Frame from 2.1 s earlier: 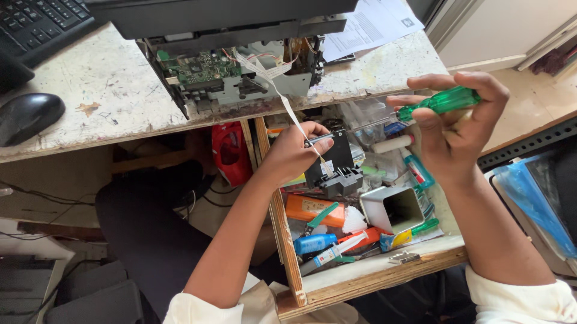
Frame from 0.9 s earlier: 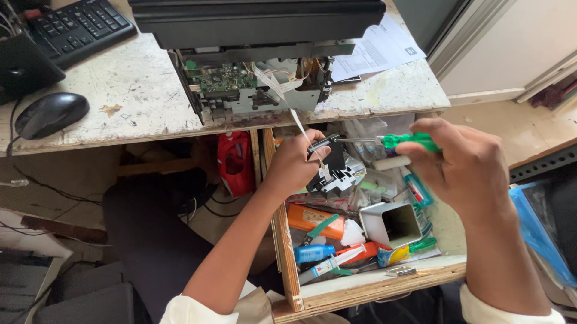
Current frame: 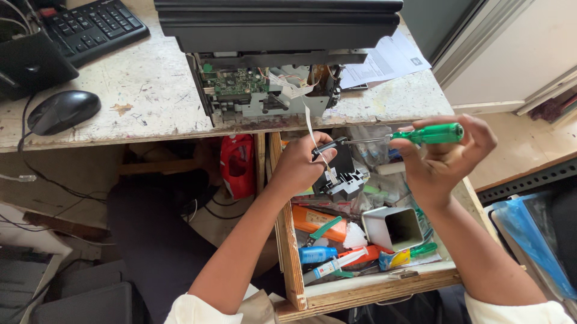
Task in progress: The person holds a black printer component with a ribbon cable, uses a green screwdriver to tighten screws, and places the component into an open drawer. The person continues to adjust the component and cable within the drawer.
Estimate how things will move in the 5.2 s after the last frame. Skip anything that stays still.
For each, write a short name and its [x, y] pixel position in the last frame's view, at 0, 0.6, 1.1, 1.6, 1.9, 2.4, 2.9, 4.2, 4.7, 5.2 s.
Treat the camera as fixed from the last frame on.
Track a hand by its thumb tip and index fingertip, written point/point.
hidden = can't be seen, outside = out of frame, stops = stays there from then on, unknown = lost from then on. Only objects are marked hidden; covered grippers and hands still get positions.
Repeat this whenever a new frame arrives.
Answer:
green-handled screwdriver: [418, 136] [412, 132] [407, 136] [418, 131] [418, 130] [418, 134] [422, 121] [420, 112] [368, 132] [370, 140]
left hand: [335, 152]/[331, 142] [334, 149]/[329, 140] [334, 152]/[330, 148] [336, 149]/[333, 143] [335, 155]/[333, 150] [337, 154]/[333, 149] [336, 154]/[332, 148] [339, 160]/[337, 153] [339, 162]/[341, 149] [338, 157]/[337, 148]
right hand: [396, 140]/[458, 123] [413, 139]/[442, 121] [396, 145]/[432, 122] [420, 140]/[468, 99] [392, 140]/[450, 101] [398, 139]/[449, 112] [401, 132]/[436, 97] [403, 122]/[392, 132] [360, 161]/[362, 142] [352, 156]/[352, 152]

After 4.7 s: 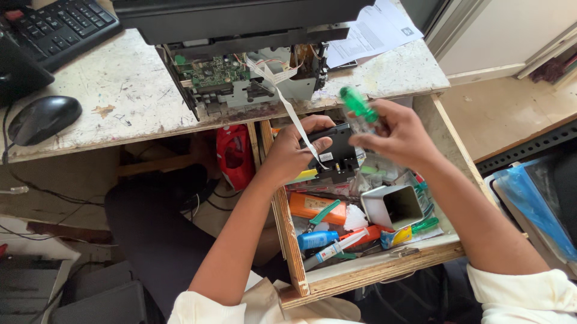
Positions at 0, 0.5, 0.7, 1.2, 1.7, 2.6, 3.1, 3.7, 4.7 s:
black printer component with ribbon cable: [334, 153] [332, 153] [330, 153] [301, 164] [304, 163] [304, 163] [304, 164] [303, 164] [299, 165]
green-handled screwdriver: [361, 110] [364, 118] [367, 114] [391, 96] [353, 127] [360, 115] [361, 113] [339, 143] [351, 122]
left hand: [333, 143]/[334, 130] [331, 139]/[330, 129] [327, 134]/[322, 128] [294, 134]/[298, 131] [298, 135]/[302, 133] [298, 135]/[303, 134] [297, 136]/[301, 134] [296, 134]/[302, 132] [292, 137]/[297, 134]
right hand: [355, 141]/[356, 121] [346, 136]/[346, 132] [346, 129]/[343, 127] [374, 103]/[376, 109] [351, 135]/[355, 128] [349, 130]/[348, 127] [353, 125]/[350, 122] [334, 153]/[335, 138] [340, 134]/[338, 127]

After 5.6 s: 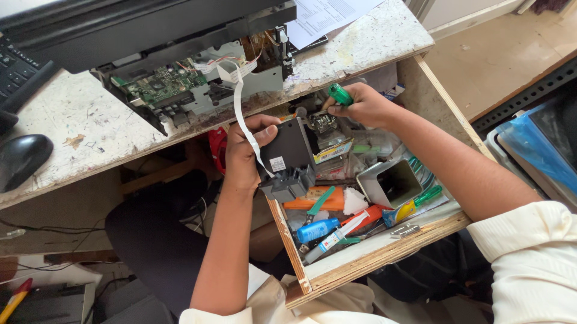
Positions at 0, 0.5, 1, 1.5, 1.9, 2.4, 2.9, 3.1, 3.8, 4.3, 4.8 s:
black printer component with ribbon cable: [286, 157] [287, 158] [285, 157] [286, 158] [287, 158] [288, 157] [294, 156] [297, 157] [311, 154] stops
green-handled screwdriver: [340, 96] [340, 96] [339, 96] [342, 101] [343, 98] [342, 103] [340, 114] [341, 114] [368, 92] [356, 116] [355, 116]
left hand: [274, 130]/[279, 125] [274, 130]/[279, 125] [273, 131]/[278, 125] [273, 130]/[278, 126] [274, 130]/[279, 125] [275, 130]/[280, 124] [282, 131]/[286, 128] [289, 131]/[291, 128] [307, 131]/[306, 129] stops
right hand: [330, 114]/[327, 112] [329, 114]/[324, 111] [327, 115]/[321, 110] [350, 115]/[322, 108] [332, 116]/[329, 106] [338, 126]/[330, 109] [337, 125]/[329, 113] [345, 122]/[332, 112] [344, 108]/[338, 103] [334, 121]/[325, 118] [329, 126]/[322, 120]

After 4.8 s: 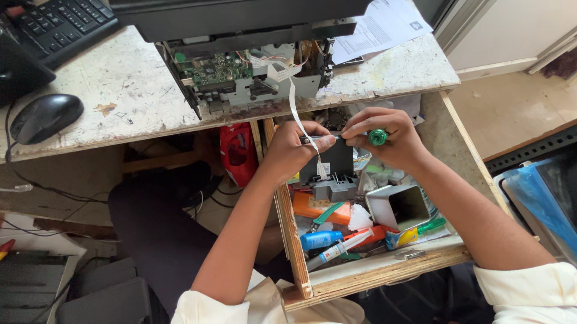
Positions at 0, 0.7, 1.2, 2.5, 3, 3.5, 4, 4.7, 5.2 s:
black printer component with ribbon cable: [329, 166] [330, 164] [339, 159] [337, 165] [334, 177] [334, 178] [335, 176] [334, 178] [332, 172]
green-handled screwdriver: [378, 138] [377, 132] [380, 125] [365, 129] [424, 100] [394, 112] [394, 116] [404, 115] [412, 126]
left hand: [333, 140]/[330, 142] [332, 138]/[329, 141] [335, 134]/[339, 136] [334, 137]/[338, 135] [338, 150]/[345, 144] [338, 151]/[345, 145] [336, 148]/[342, 144] [338, 151]/[343, 146] [333, 142]/[341, 140]
right hand: [350, 143]/[346, 135] [348, 143]/[345, 133] [358, 134]/[355, 128] [365, 146]/[362, 137] [421, 101]/[459, 52] [387, 116]/[411, 74] [385, 120]/[413, 79] [395, 127]/[427, 77] [399, 137]/[442, 91]

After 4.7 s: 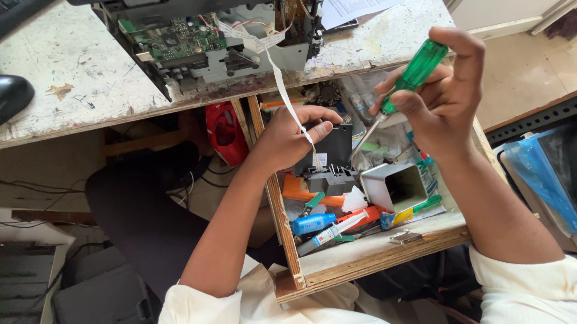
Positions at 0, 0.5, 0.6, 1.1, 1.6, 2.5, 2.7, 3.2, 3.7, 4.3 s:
green-handled screwdriver: [405, 86] [413, 100] [414, 100] [422, 87] [425, 70] [426, 70] [431, 68] [430, 76] [432, 77] [433, 72]
left hand: [330, 128]/[336, 121] [325, 119]/[334, 115] [325, 118]/[333, 115] [328, 124]/[335, 119] [334, 134]/[339, 130] stops
right hand: [394, 100]/[433, 39] [399, 112]/[451, 57] [399, 113]/[452, 56] [413, 99]/[467, 46] [425, 71]/[477, 27] [425, 66]/[483, 31] [429, 68]/[490, 32] [425, 80]/[493, 43] [427, 81]/[493, 42] [429, 75]/[492, 37]

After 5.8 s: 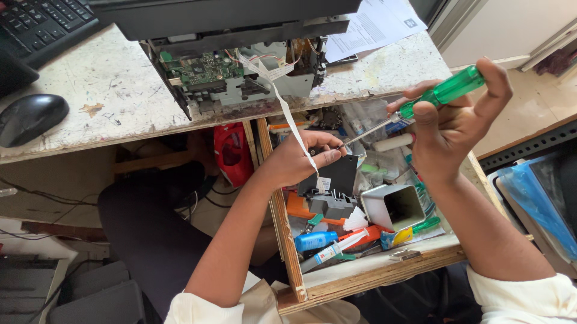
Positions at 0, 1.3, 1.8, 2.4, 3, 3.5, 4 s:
black printer component with ribbon cable: [330, 183] [329, 181] [331, 173] [332, 171] [331, 165] stops
green-handled screwdriver: [424, 102] [419, 111] [428, 107] [413, 116] [384, 130] [389, 126] [396, 133]
left hand: [339, 157]/[343, 153] [340, 152]/[343, 149] [338, 141]/[340, 141] [339, 141]/[339, 139] [341, 150]/[337, 136] stops
right hand: [419, 105]/[473, 73] [411, 115]/[474, 88] [423, 110]/[488, 82] [402, 123]/[459, 89] [373, 140]/[407, 114] [397, 131]/[412, 106] [396, 138]/[415, 111]

